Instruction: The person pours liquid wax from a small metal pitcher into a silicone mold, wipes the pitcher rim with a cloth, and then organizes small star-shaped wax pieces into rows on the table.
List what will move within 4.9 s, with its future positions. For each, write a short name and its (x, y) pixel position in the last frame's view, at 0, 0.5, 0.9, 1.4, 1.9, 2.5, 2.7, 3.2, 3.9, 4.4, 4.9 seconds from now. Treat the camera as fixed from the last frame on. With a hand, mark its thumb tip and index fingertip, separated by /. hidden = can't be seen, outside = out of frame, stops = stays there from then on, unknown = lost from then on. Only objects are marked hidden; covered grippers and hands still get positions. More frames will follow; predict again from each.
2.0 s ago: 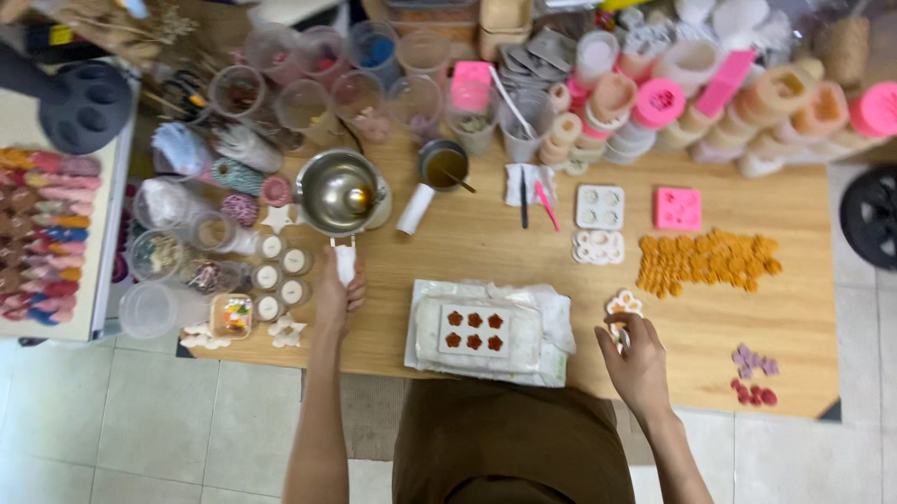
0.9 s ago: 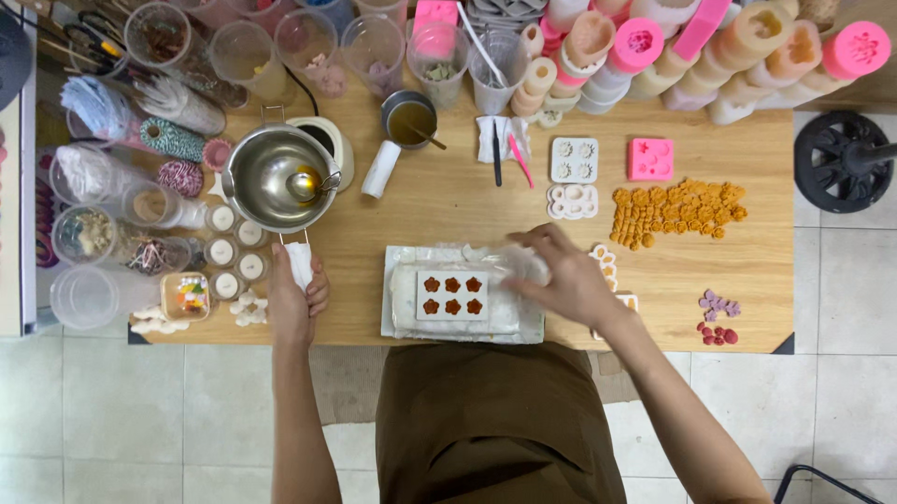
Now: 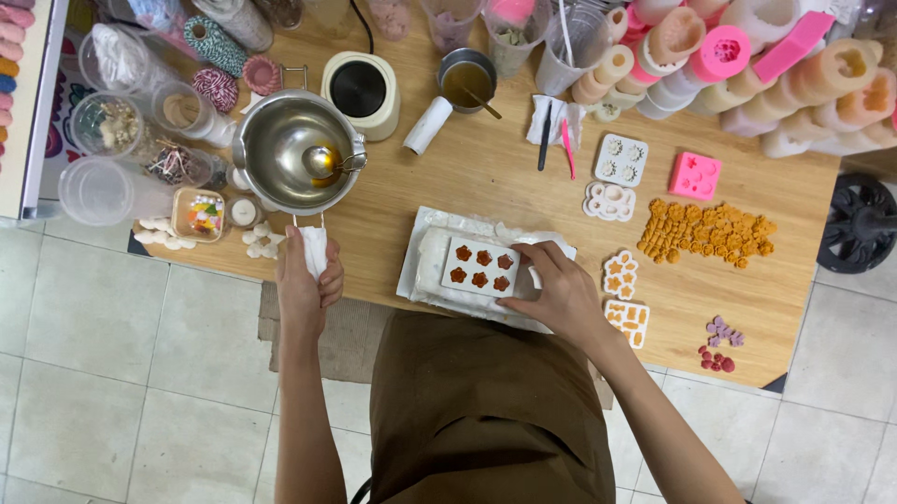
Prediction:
steel melting pot with long handle: (297, 151) (299, 153) (301, 156) (303, 155) (305, 156) (303, 155) (302, 155) (302, 159) (345, 141) (377, 130) (406, 140)
small metal spoon: (321, 162) (320, 165) (322, 165) (323, 166) (326, 168) (325, 166) (323, 166) (325, 171) (372, 155) (395, 143) (416, 158)
white six-cavity flower mold: (481, 267) (481, 267) (481, 264) (479, 263) (477, 261) (457, 263) stops
white four-cavity sunflower mold: (621, 160) (621, 160) (621, 160) (621, 160) (621, 160) (621, 160) (621, 160) (621, 160) (621, 160) (619, 161) (561, 236)
crumpled white tissue: (534, 276) (535, 275) (536, 273) (534, 270) (531, 270) (511, 270) (512, 271) (591, 235) hidden hidden (621, 257)
folded white tissue: (314, 249) (314, 252) (315, 254) (318, 253) (319, 255) (317, 253) (315, 254) (313, 261) (345, 257) (375, 249) (399, 250)
left hand: (286, 226)/(331, 258) (290, 229)/(333, 264) (288, 229)/(332, 266) (291, 231)/(335, 266) (291, 232)/(335, 268) (289, 230)/(334, 267) (286, 230)/(332, 266) (286, 240)/(332, 267) (321, 226)/(362, 269) (351, 222)/(391, 260) (380, 227)/(413, 270)
right hand: (503, 302)/(517, 248) (501, 301)/(515, 245) (500, 297)/(514, 244) (498, 293)/(511, 240) (497, 294)/(510, 239) (478, 295)/(488, 241) (478, 295)/(489, 241) (567, 232)/(581, 206) (637, 167)/(656, 131) (631, 160)/(641, 142) (586, 255)/(591, 237)

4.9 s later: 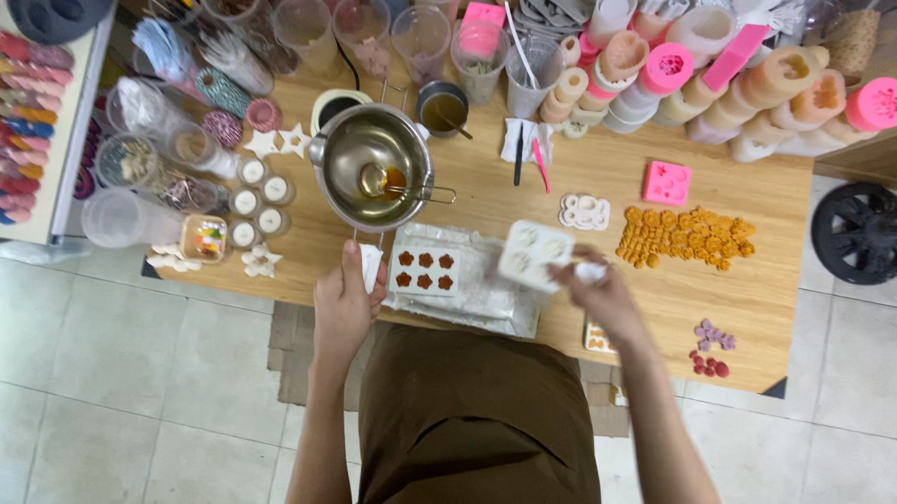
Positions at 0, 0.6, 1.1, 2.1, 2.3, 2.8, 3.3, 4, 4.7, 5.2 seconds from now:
steel melting pot with long handle: (371, 167) (420, 204) (470, 229) (478, 228) (493, 230) (528, 242) (527, 236) (534, 220) (537, 237) (515, 230)
small metal spoon: (381, 182) (415, 214) (469, 243) (468, 246) (482, 248) (514, 254) (515, 242) (520, 224) (530, 242) (517, 224)
white four-cavity sunflower mold: (535, 256) (490, 287) (501, 293) stops
crumpled white tissue: (589, 272) (531, 293) (555, 244) (595, 253) (623, 257) (616, 236) (594, 257) (584, 274) (604, 262) (577, 246)
folded white tissue: (369, 265) (404, 303) (441, 319) (445, 316) (455, 316) (482, 319) (484, 311) (497, 299) (502, 315) (487, 311)
left hand: (349, 243)/(383, 284) (385, 285)/(413, 322) (425, 299)/(440, 344) (434, 293)/(448, 337) (446, 294)/(457, 339) (476, 297)/(473, 345) (479, 289)/(476, 335) (490, 277)/(492, 327) (496, 297)/(493, 340) (481, 299)/(480, 331)
right hand: (554, 270)/(561, 255) (492, 286)/(532, 233) (521, 236)/(533, 192) (626, 260)/(611, 216) (622, 254)/(630, 221) (617, 229)/(624, 217) (618, 246)/(599, 234) (598, 271)/(598, 242) (587, 255)/(614, 244) (562, 234)/(555, 213)

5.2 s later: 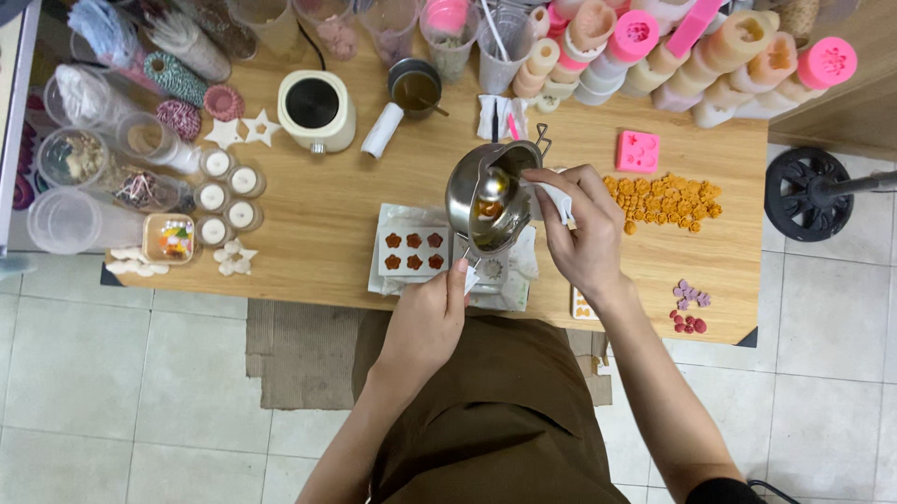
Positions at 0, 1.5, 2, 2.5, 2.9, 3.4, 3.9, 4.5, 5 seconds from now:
steel melting pot with long handle: (492, 195) (399, 187) (398, 191) (397, 191) (400, 190) (418, 197) (438, 186) (460, 184) (467, 188)
small metal spoon: (495, 185) (472, 230) (472, 228) (472, 231) (471, 236) (467, 214) (452, 215) (452, 165) (468, 210)
crumpled white tissue: (555, 203) (518, 241) (501, 267) (501, 280) (492, 290) (531, 251) (487, 248) (528, 183) (541, 180)
folded white tissue: (469, 279) (395, 267) (397, 271) (396, 272) (398, 271) (413, 276) (432, 281) (449, 274) (455, 273)
left hand: (463, 265)/(463, 300) (387, 255)/(394, 286) (387, 261)/(397, 289) (386, 261)/(396, 289) (388, 262)/(396, 295) (402, 266)/(408, 300) (427, 277)/(421, 294) (441, 265)/(450, 299) (448, 261)/(455, 296)
right hand: (539, 193)/(532, 171) (507, 228)/(500, 222) (497, 253)/(487, 241) (495, 274)/(478, 270) (496, 286)/(474, 284) (520, 232)/(512, 229) (493, 245)/(477, 220) (503, 176)/(515, 158) (544, 173)/(542, 154)

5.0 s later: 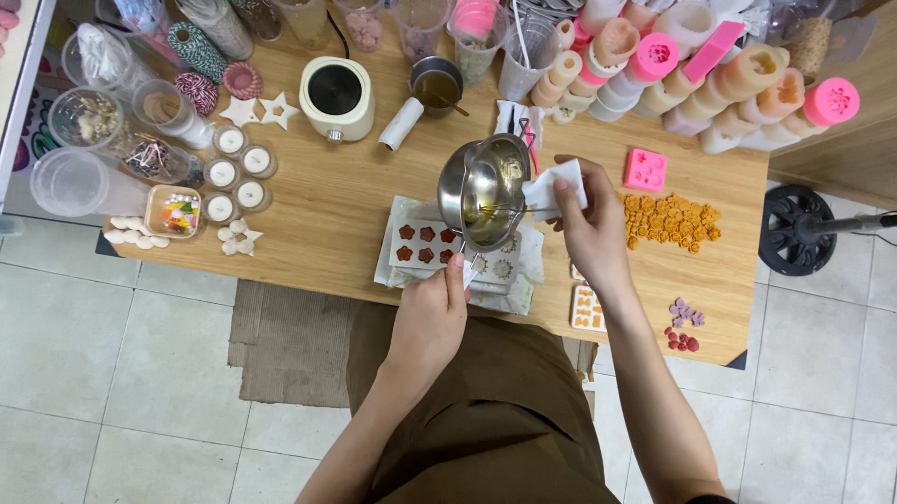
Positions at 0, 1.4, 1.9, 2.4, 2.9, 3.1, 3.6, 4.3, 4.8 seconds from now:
steel melting pot with long handle: (484, 190) (483, 182) (486, 181) (495, 186) (489, 191) (488, 195) (489, 201) (427, 188) (424, 189)
small metal spoon: (481, 213) (482, 173) (479, 173) (497, 172) (489, 185) (491, 192) (486, 210) (481, 231) (482, 233)
crumpled white tissue: (555, 189) (534, 239) (533, 238) (557, 190) (536, 195) (508, 210) (525, 208) (514, 273) (513, 288)
left hand: (460, 260)/(463, 297) (462, 255)/(469, 287) (467, 253)/(471, 279) (475, 260)/(477, 292) (469, 262)/(471, 294) (469, 264)/(466, 292) (474, 271)/(465, 301) (418, 265)/(414, 296) (416, 264)/(413, 298)
right hand: (559, 181)/(558, 164) (529, 234)/(530, 226) (523, 232)/(527, 230) (544, 185)/(536, 160) (526, 191)/(520, 174) (524, 210)/(509, 187) (519, 200)/(518, 200) (514, 266)/(500, 251) (510, 284)/(490, 272)

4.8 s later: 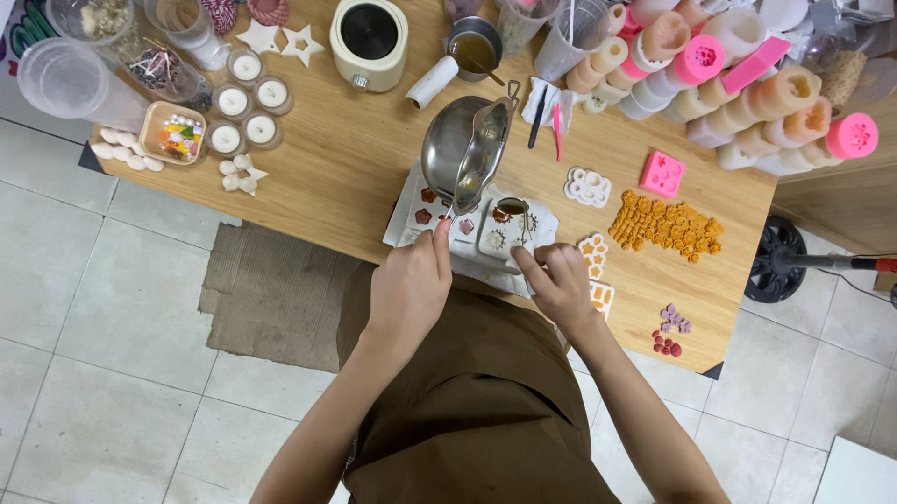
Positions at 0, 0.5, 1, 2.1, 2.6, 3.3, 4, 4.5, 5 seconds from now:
steel melting pot with long handle: (465, 151) (471, 150) (481, 161) (454, 141) (451, 136) (451, 138) (452, 143) stops
small metal spoon: (512, 207) (509, 209) (528, 175) (518, 201) (513, 207) (505, 211) (505, 215) stops
crumpled white tissue: (535, 267) (531, 267) (576, 233) (545, 259) (534, 277) (529, 274) (529, 277) (528, 265) (532, 266)
folded white tissue: hidden hidden (459, 245) (439, 233) (438, 230) (438, 231) (440, 233) stops
right hand: (531, 263)/(515, 248) (532, 262)/(516, 249) (571, 222)/(567, 208) (546, 252)/(540, 232) (534, 267)/(524, 251) (527, 268)/(515, 250) (529, 272)/(516, 256) (536, 271)/(519, 257) (541, 273)/(522, 261)

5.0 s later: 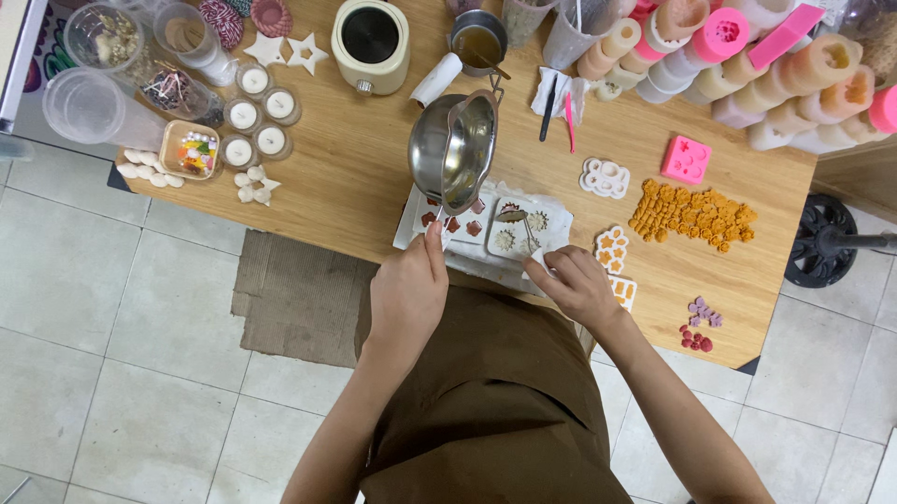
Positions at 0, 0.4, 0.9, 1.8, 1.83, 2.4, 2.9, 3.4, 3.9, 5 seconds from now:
steel melting pot with long handle: (453, 150) (453, 151) (453, 150) (453, 152) (453, 152) (445, 155) (443, 155) (450, 152) (404, 101) (350, 7)
small metal spoon: (512, 216) (512, 213) (514, 214) (517, 208) (516, 208) (521, 199) (528, 161) (460, 152) (418, 105) (373, 5)
crumpled white tissue: (538, 265) (539, 259) (540, 260) (550, 270) (550, 269) (552, 265) (608, 202) (534, 163) (536, 196) (609, 220)
folded white tissue: (444, 239) (445, 240) (445, 239) (444, 240) (444, 239) (441, 240) (431, 238) (427, 245) (387, 203) (315, 112)
left hand: (437, 231)/(433, 257) (437, 230)/(434, 258) (437, 229)/(434, 257) (437, 230)/(432, 257) (437, 230)/(432, 258) (434, 231)/(430, 258) (418, 223)/(430, 267) (409, 219)/(432, 269) (368, 177)/(398, 218) (292, 89)/(320, 96)
right hand: (548, 271)/(527, 260) (551, 265)/(528, 254) (549, 269)/(533, 257) (549, 262)/(535, 249) (548, 262)/(534, 249) (550, 253)/(539, 241) (613, 192)/(599, 183) (522, 158)/(518, 151) (519, 205)/(544, 156) (620, 218)/(610, 207)

